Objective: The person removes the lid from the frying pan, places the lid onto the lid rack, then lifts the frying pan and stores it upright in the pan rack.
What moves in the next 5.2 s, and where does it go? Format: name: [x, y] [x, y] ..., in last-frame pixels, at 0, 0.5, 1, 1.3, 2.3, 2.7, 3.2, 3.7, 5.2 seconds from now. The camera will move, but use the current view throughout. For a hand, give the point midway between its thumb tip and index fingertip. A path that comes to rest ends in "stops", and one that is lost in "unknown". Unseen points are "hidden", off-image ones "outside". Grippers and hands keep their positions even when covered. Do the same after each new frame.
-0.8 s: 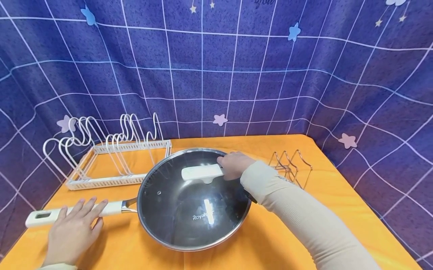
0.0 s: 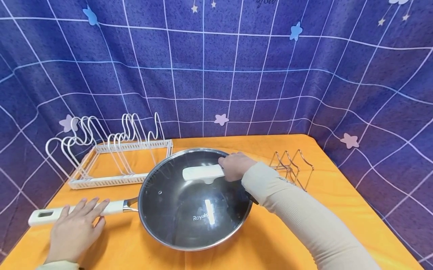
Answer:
glass lid with white handle: [196, 198] [196, 198] [197, 198] [197, 198] [196, 197] [197, 195] [197, 195] [203, 192] [227, 173]
left hand: [102, 212] [102, 211] [102, 211] [102, 211] [102, 212] [102, 212] [100, 213] [101, 213] [128, 200]
right hand: [222, 172] [223, 177] [225, 181] [224, 184] [224, 183] [224, 183] [226, 183] [232, 180] [258, 168]

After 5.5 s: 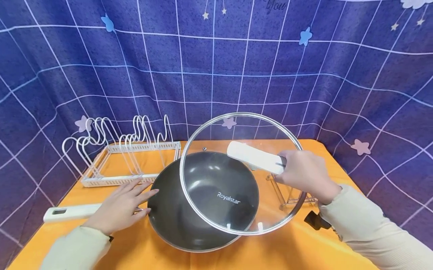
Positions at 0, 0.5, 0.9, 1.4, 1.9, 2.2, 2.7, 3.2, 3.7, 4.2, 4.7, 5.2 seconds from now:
glass lid with white handle: [244, 173] [253, 170] [262, 169] [278, 165] [292, 165] [300, 166] [319, 164] [340, 165] [354, 167] [365, 172] [386, 175] [401, 176]
left hand: [150, 199] [161, 199] [170, 199] [188, 193] [203, 192] [211, 190] [223, 184] [244, 177] [255, 173] [261, 164] [277, 161] [283, 167]
right hand: [274, 172] [282, 168] [293, 168] [312, 167] [324, 166] [333, 167] [350, 163] [376, 170] [389, 166] [404, 170] [431, 175] outside

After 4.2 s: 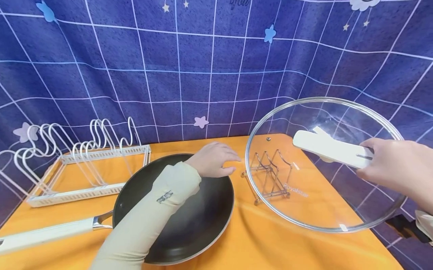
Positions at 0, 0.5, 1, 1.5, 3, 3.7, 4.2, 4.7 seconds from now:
glass lid with white handle: [327, 164] [344, 166] [356, 166] [361, 169] [367, 172] [367, 170] [370, 163] [371, 154]
left hand: [234, 164] [248, 159] [255, 164] [258, 169] [263, 170] [259, 174] stops
right hand: [358, 160] [379, 164] [391, 164] [395, 166] [402, 166] [399, 163] [401, 163] [397, 149]

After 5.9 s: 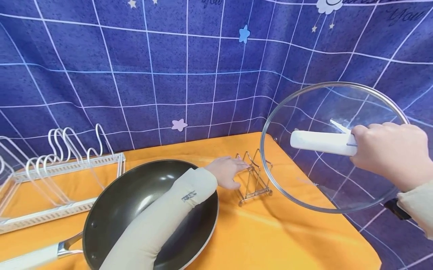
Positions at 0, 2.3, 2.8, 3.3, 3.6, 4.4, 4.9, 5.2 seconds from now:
glass lid with white handle: [337, 147] [322, 143] [318, 147] [315, 147] [312, 149] [312, 153] [309, 153] [308, 154]
right hand: [360, 147] [337, 144] [330, 148] [327, 150] [322, 150] [327, 154] [323, 156] [321, 157]

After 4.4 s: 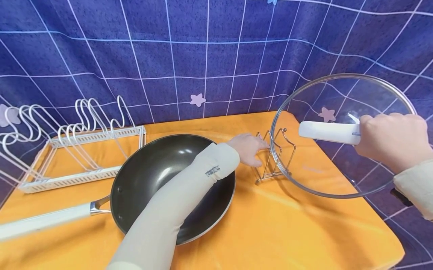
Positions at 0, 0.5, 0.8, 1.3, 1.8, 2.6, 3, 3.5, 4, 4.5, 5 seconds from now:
glass lid with white handle: [345, 136] [342, 136] [340, 137] [337, 139] [334, 138] [327, 134] [329, 134] [329, 135] [329, 134] [325, 131] [319, 128]
right hand: [364, 138] [358, 139] [356, 140] [353, 140] [351, 136] [343, 129] [341, 134] [344, 141] [340, 145] [331, 140] [325, 138]

